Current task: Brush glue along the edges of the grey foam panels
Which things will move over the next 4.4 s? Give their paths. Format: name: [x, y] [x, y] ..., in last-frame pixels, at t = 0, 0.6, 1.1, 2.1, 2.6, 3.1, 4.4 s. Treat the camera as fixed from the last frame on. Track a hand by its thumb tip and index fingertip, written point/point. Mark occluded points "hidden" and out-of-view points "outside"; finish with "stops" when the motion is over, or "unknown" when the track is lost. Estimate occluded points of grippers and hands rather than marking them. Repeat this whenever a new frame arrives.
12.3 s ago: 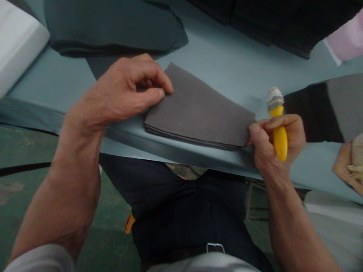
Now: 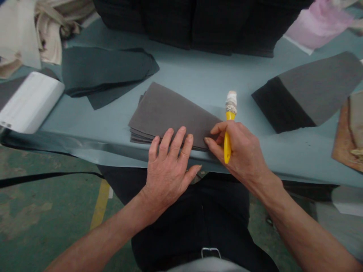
yellow-handled glue brush: [230, 125] [230, 126] [228, 125] [233, 120] [243, 115] [242, 116] [237, 119]
left hand: [198, 163]/[191, 136] [175, 154]/[162, 127] [163, 145]/[148, 117] [202, 155]/[205, 132] [209, 160]/[215, 133] [222, 159]/[220, 132] [176, 110]/[159, 87]
right hand: [209, 139]/[212, 137] [209, 140]/[212, 137] [209, 139]/[211, 136] [207, 133]/[216, 129] [209, 131]/[221, 120] [217, 134]/[220, 122] [202, 136]/[217, 126]

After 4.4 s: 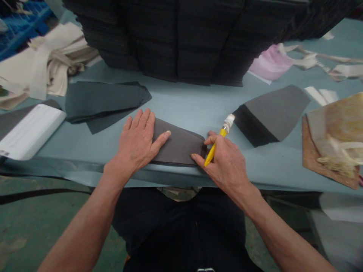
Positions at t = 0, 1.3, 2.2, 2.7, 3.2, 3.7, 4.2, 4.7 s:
yellow-handled glue brush: [220, 138] [219, 144] [219, 144] [219, 141] [218, 141] [219, 146] [221, 152] [324, 128]
left hand: [168, 132]/[153, 113] [122, 145]/[129, 139] [141, 122]/[146, 115] [162, 121]/[158, 121] unknown
right hand: [192, 154]/[204, 145] [190, 165]/[203, 151] [192, 163]/[203, 152] [191, 164]/[202, 149] [189, 165]/[202, 147] [191, 166]/[203, 153] [197, 166]/[207, 158] [270, 132]/[288, 127]

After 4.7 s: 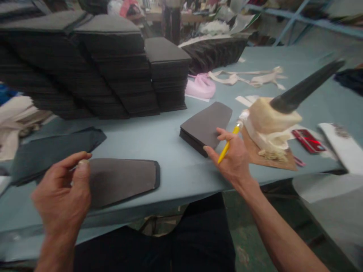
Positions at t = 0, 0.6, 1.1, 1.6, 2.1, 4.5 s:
yellow-handled glue brush: [234, 136] [228, 134] [229, 136] [227, 133] [229, 130] [181, 162]
right hand: [203, 147]/[214, 140] [205, 145]/[214, 139] [203, 146]/[216, 139] [200, 147]/[217, 136] [207, 144]/[217, 134] [162, 175]/[170, 168]

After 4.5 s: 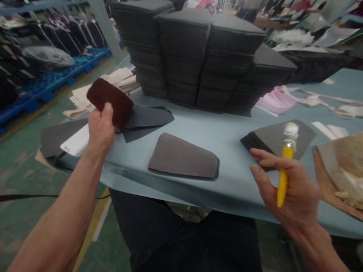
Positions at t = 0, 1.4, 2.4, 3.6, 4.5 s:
yellow-handled glue brush: [286, 162] [221, 155] [233, 160] [237, 165] [239, 167]
dark fabric panel with brown underside: hidden [172, 154] [182, 154] [189, 153] [193, 153]
right hand: [250, 166]/[259, 163] [204, 155]/[211, 156] [216, 161]/[223, 164] [220, 169]/[226, 170] [226, 172]/[228, 173]

